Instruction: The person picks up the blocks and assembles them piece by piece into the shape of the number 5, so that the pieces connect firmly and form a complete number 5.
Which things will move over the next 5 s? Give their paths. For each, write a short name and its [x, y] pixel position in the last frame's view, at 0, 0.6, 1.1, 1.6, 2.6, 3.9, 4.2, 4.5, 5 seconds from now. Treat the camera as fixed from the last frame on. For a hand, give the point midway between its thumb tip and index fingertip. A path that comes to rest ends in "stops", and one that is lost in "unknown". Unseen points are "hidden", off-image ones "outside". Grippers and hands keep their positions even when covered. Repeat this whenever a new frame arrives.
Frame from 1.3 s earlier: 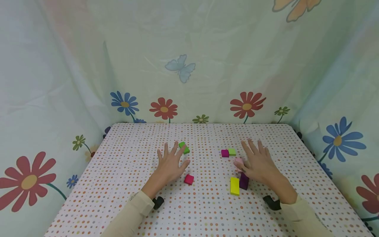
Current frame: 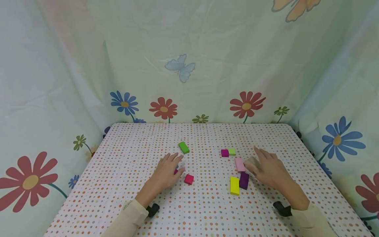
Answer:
teal rectangular block: hidden [173, 167] [172, 164] [172, 164] [168, 171] [168, 166] [169, 163] [174, 162] [183, 162]
left hand: [192, 162] [181, 166] [182, 169] [182, 168] [178, 170] [178, 166] [179, 163] [184, 162] [194, 162]
right hand: [259, 157] [269, 161] [270, 165] [271, 166] stops

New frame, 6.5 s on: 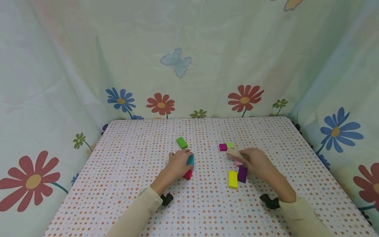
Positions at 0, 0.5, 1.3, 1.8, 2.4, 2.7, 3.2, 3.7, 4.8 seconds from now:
teal rectangular block: [191, 161] [191, 161] [195, 161] [195, 161] [197, 161] stops
long plain wooden block: [236, 154] [225, 154] [215, 160] [215, 160] [213, 157] stops
left hand: [202, 160] [199, 161] [203, 162] [204, 161] [205, 161] [205, 161] [207, 161] [207, 161] [196, 151]
right hand: [249, 157] [238, 156] [228, 160] [231, 163] [229, 160] [228, 159] [227, 159] [227, 159] [240, 159]

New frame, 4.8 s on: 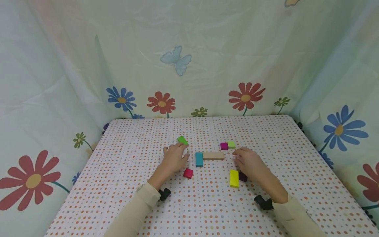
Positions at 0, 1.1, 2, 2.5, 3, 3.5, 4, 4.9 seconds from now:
green rectangular block: [183, 141] [184, 142] [184, 142] [194, 148] [202, 167] [202, 178] [200, 175] [200, 173]
long plain wooden block: hidden [252, 161] [251, 160] [250, 158] [236, 164] [228, 166] [219, 166] [215, 170]
left hand: [197, 150] [193, 143] [192, 142] [203, 150] [210, 169] [210, 179] [208, 178] [208, 175]
right hand: [242, 158] [262, 164] [263, 163] [260, 161] [247, 166] [239, 167] [229, 167] [225, 171]

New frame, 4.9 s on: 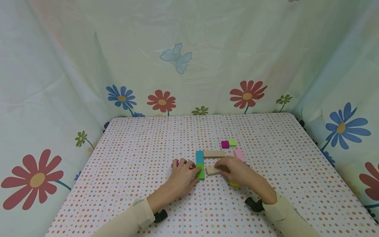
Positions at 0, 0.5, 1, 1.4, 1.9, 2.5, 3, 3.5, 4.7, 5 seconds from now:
small magenta square block: [225, 144] [225, 144] [225, 144] [225, 144] [225, 144] [225, 144] [225, 144] [225, 144] [229, 153] [228, 154]
right hand: [226, 170] [228, 171] [227, 171] [226, 172] [232, 163] [241, 147] [234, 145] [232, 145] [237, 154] [236, 155]

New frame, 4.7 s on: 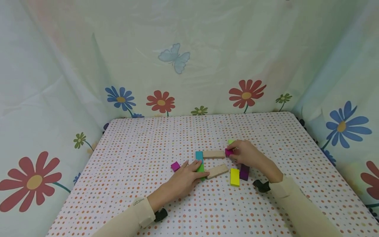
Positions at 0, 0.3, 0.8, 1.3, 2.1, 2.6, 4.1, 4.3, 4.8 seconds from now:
light pink rectangular block: hidden hidden hidden hidden [239, 156] [240, 157] [236, 163] [233, 171] [230, 193]
right hand: [237, 154] [236, 155] [235, 155] [237, 151] [244, 156] [243, 158] [239, 164] [236, 172] [232, 196]

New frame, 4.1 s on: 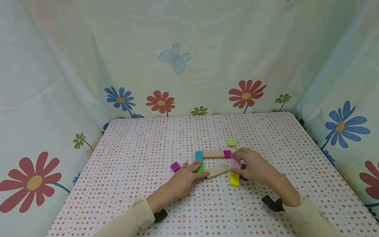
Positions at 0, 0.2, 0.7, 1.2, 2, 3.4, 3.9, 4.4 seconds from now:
light pink rectangular block: [236, 163] [233, 171] [230, 193] [228, 202] stops
right hand: [239, 164] [236, 172] [232, 196] [230, 205] [234, 190] [241, 185] [240, 191] [241, 192]

